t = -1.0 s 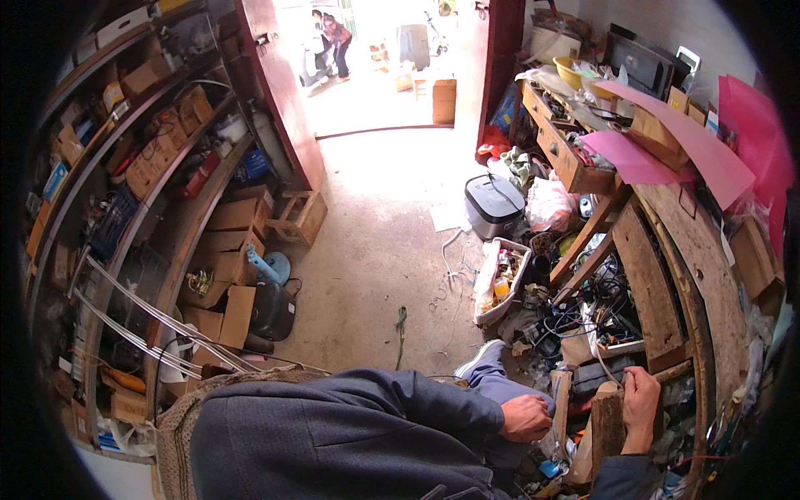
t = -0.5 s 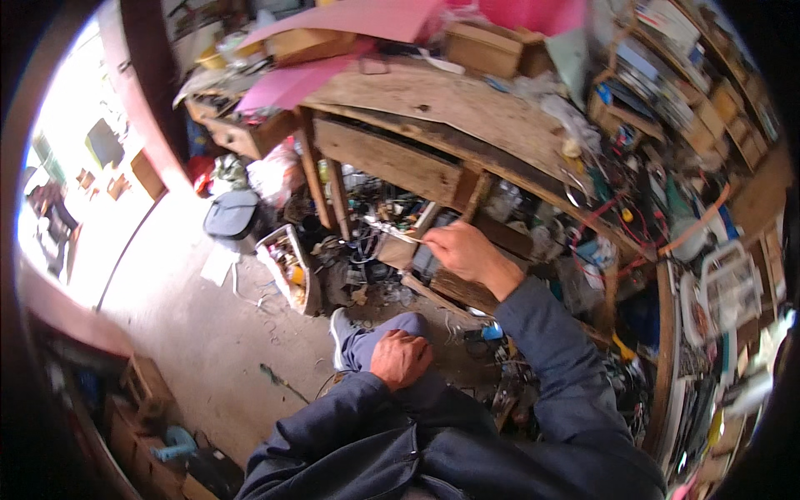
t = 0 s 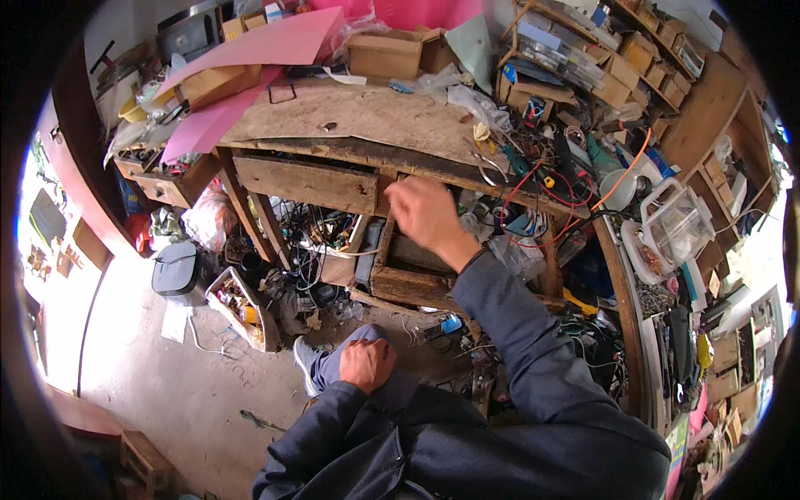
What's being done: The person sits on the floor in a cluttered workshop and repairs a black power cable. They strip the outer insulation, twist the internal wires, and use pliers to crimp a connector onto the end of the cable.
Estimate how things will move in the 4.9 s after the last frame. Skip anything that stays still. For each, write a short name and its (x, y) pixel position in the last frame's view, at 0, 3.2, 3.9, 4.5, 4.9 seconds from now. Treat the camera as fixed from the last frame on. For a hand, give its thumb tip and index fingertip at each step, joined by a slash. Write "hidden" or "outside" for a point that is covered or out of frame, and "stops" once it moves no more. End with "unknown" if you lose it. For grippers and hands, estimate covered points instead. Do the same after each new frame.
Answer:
left hand: (392, 350)/(383, 352) (445, 264)/(430, 270) (445, 302)/(439, 272) stops
right hand: (396, 201)/(395, 196) (488, 28)/(471, 21) (417, 199)/(415, 199) (417, 207)/(415, 206) (417, 209)/(415, 208)

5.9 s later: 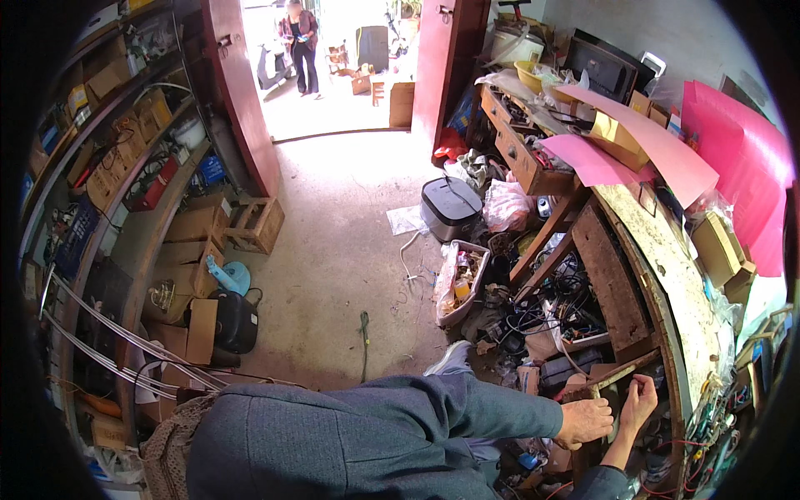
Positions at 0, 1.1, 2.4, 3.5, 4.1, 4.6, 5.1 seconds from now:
black power cable: hidden hidden hidden (337, 124) (540, 269) (556, 274) (549, 296)
small black connector: hidden hidden hidden hidden (496, 146) (496, 146) (494, 195)
left hand: (578, 444)/(600, 429) (577, 444)/(600, 428) (440, 236)/(421, 218) (445, 146)/(449, 150) (521, 334)/(518, 328) (498, 274)/(495, 243) (499, 212)/(497, 187)
right hand: (637, 379)/(636, 378) (634, 379)/(634, 378) (633, 376)/(632, 375) (633, 351)/(631, 349) (561, 296)/(545, 290) (583, 295)/(571, 303) (573, 318)/(561, 325)

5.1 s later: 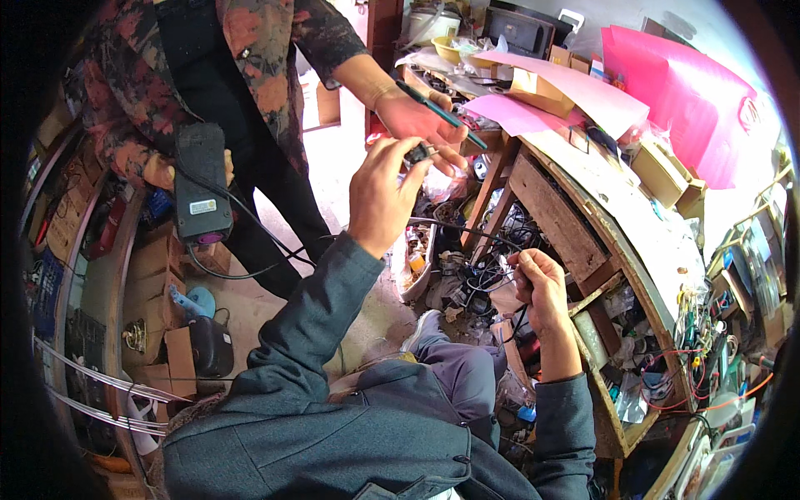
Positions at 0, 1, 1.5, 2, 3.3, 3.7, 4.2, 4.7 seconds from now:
black charger with purple fan: (202, 181) (202, 181) (202, 181) (202, 181) (604, 168) (658, 193) (662, 214) (641, 220)
black power cable: (494, 237) (511, 271) (523, 290) (578, 264) (594, 297) (596, 328) (576, 326) (604, 322)
small black connector: (419, 152) (472, 224) (465, 248) hidden hidden hidden hidden hidden
left hand: (424, 164)/(417, 142) (469, 240)/(477, 216) (483, 248)/(487, 216) (436, 235)/(427, 231) (564, 222)/(556, 166) (620, 215)/(621, 159) (640, 233)/(638, 199) (621, 207)/(615, 199)
right hand: (522, 251)/(512, 261) (523, 282)/(512, 289) (530, 289)/(514, 294) (593, 279)/(576, 277) (589, 319)/(589, 325) (593, 349)/(591, 357) (584, 347)/(582, 357) (603, 341)/(595, 333)

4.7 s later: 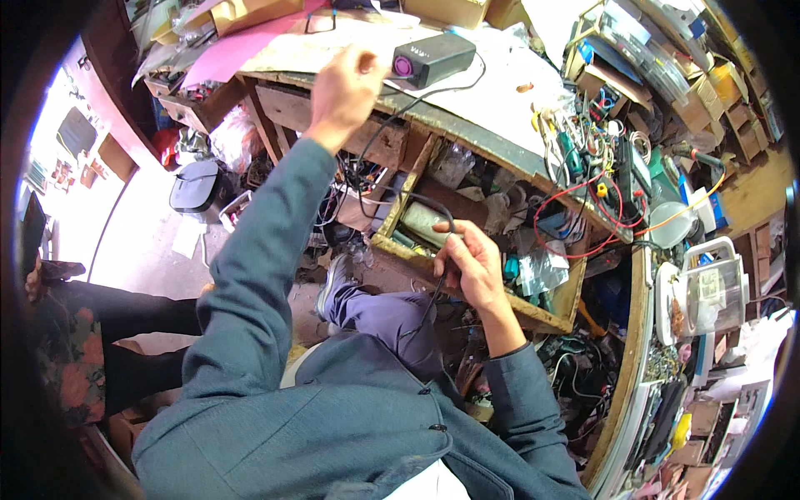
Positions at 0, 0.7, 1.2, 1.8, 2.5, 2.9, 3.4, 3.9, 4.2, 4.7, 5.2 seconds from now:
black power cable: (440, 210) (404, 255) (340, 263) (299, 262) (348, 227) (460, 199) (465, 207) (349, 203) (397, 182) (311, 232) (316, 239)
large black iron scissors: (624, 169) (624, 169) (624, 169) (624, 169) (624, 169) (624, 169) (609, 89) (588, 116) (449, 248) (348, 293) (335, 295)
left hand: (381, 67)/(372, 61) (309, 254)/(326, 253) (321, 277)/(330, 255) (304, 268)/(321, 254) (445, 209)/(446, 201) (445, 218)/(448, 206) (448, 219)/(452, 207) (444, 210)/(447, 201) (408, 212)/(417, 199) (316, 269)/(321, 264) (308, 272)/(316, 264)
right hand: (449, 236)/(436, 229) (444, 218)/(431, 210) (391, 246)/(381, 244) (359, 254)/(345, 268) (580, 124)/(583, 124) (580, 130)/(595, 130) (603, 112)/(619, 115) (573, 115)/(567, 105) (420, 264)/(440, 272) (338, 320)/(368, 304) (329, 323)/(357, 310)

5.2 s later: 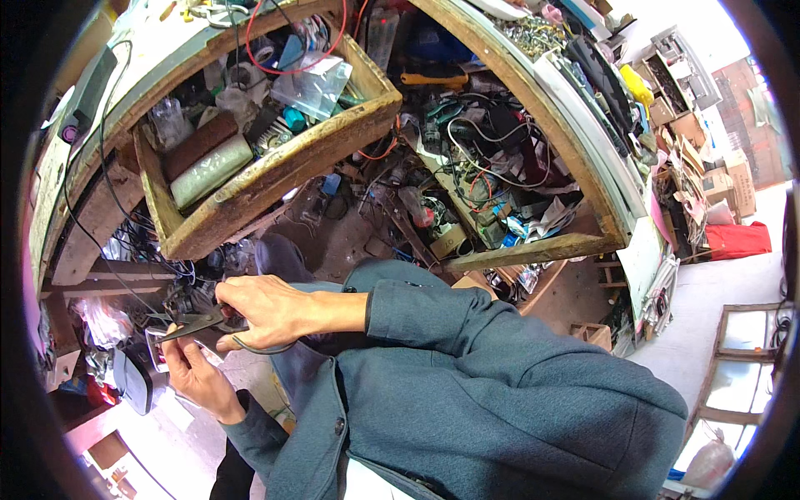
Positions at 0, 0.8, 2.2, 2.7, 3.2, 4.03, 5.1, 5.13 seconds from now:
black power cable: (152, 310) (150, 334) (159, 322) (152, 319) (188, 334) (181, 327) (174, 346) (177, 344)
large black iron scissors: (212, 321) (209, 346) (226, 343) (219, 341) (232, 328) (228, 319) (185, 231) (184, 230)
left hand: (178, 336)/(176, 323) (182, 352)/(181, 347) (196, 347)/(195, 347) (195, 344)/(197, 340) (204, 344)/(214, 343) (198, 348)/(208, 345) (212, 334)/(195, 312) (219, 333)/(199, 306)
right hand: (228, 348)/(235, 310) (227, 384)/(232, 343) (238, 366)/(249, 360) (234, 368)/(241, 350) (237, 355)/(227, 331) (231, 340)/(228, 318) (183, 247)/(182, 281) (182, 243)/(181, 279)

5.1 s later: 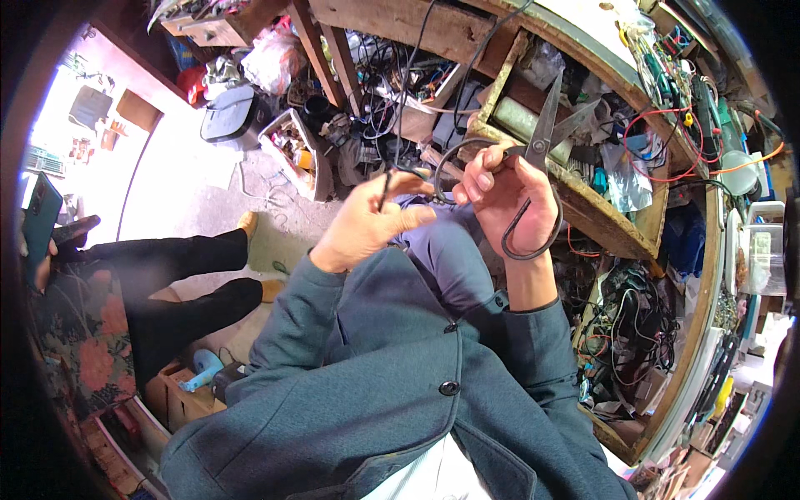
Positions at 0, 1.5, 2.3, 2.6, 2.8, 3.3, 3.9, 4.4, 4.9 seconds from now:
black power cable: (394, 172) (493, 129) (449, 124) (442, 107) (412, 93) (436, 124) (436, 154) (428, 158) (428, 6)
large black iron scissors: (535, 152) (546, 219) (560, 168) (552, 152) (502, 168) (472, 164) (469, 188) (467, 186) (579, 143)
left hand: (428, 214)/(427, 177) (507, 146)/(510, 153) (444, 142)/(448, 145) (437, 123)/(447, 119) (409, 106)/(425, 100) (427, 137)/(434, 124) (441, 161)/(439, 151) (438, 169)/(435, 162) (459, 31)/(450, 11)
right hand: (530, 157)/(494, 166) (518, 234)/(521, 239) (529, 179)/(540, 186) (525, 166)/(542, 172) (479, 193)/(509, 183) (457, 197)/(496, 177) (449, 209)/(477, 209) (449, 212)/(468, 215) (547, 155)/(552, 164)

